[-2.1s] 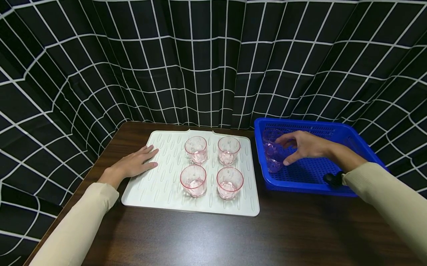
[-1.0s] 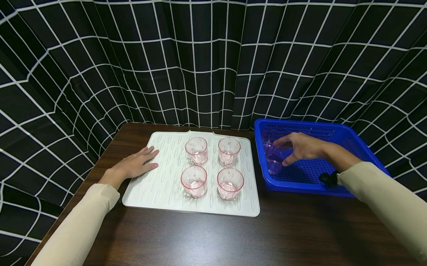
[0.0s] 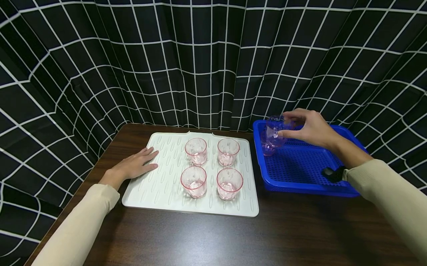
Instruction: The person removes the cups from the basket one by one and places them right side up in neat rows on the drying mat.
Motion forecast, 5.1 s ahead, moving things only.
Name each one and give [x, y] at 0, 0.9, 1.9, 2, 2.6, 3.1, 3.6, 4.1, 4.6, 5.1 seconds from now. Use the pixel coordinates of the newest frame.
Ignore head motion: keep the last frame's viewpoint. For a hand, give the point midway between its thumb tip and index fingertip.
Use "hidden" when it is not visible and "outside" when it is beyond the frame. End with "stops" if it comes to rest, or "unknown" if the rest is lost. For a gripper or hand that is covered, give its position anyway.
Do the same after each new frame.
clear pink cup: [278, 132] [233, 130] [170, 155] [167, 157] [162, 175] stops
right hand: [285, 124] [239, 124] [175, 152] [172, 154] [165, 169] [163, 171] [163, 159] [203, 131] [260, 119] [276, 132]

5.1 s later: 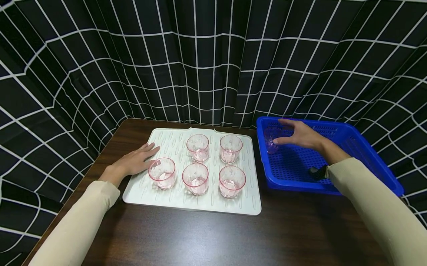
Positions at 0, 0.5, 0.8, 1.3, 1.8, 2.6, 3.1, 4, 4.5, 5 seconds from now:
clear pink cup: [272, 140] [272, 140] [273, 139] [274, 137] [281, 125] [262, 116] [226, 123] [178, 129] [170, 137] [169, 146]
right hand: [280, 129] [279, 135] [279, 135] [282, 130] [290, 115] [269, 107] [232, 116] [185, 121] [175, 132] [174, 140]

